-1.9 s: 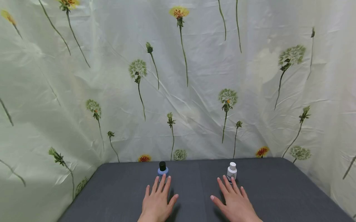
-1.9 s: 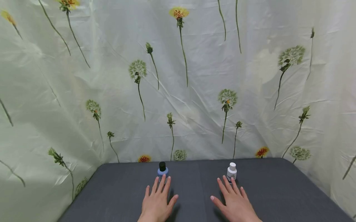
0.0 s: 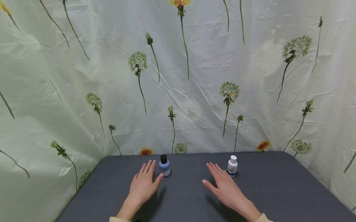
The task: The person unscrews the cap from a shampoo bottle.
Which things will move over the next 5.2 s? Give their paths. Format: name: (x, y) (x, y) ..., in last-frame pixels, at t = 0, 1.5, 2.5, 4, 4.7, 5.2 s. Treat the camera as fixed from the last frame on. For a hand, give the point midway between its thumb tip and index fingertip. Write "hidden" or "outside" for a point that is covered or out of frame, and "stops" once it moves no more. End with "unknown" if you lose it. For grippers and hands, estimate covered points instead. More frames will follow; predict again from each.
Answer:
blue shampoo bottle: (165, 169) (165, 169) (165, 169) (165, 169) (173, 171) (182, 173)
black bottle cap: (164, 158) (164, 158) (164, 158) (164, 159) (171, 159) (180, 161)
left hand: (157, 169) (159, 158) (162, 159) (163, 159) (170, 160) (179, 161)
right hand: (202, 173) (177, 166) (165, 168) (163, 170) (171, 171) (180, 172)

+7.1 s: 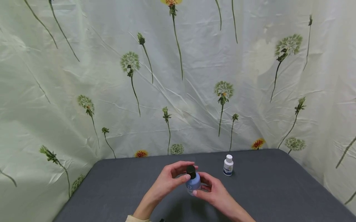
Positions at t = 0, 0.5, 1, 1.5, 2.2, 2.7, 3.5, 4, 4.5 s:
left hand: (192, 171) (190, 172) (189, 172) (188, 173) (187, 173) (188, 172) (185, 174) stops

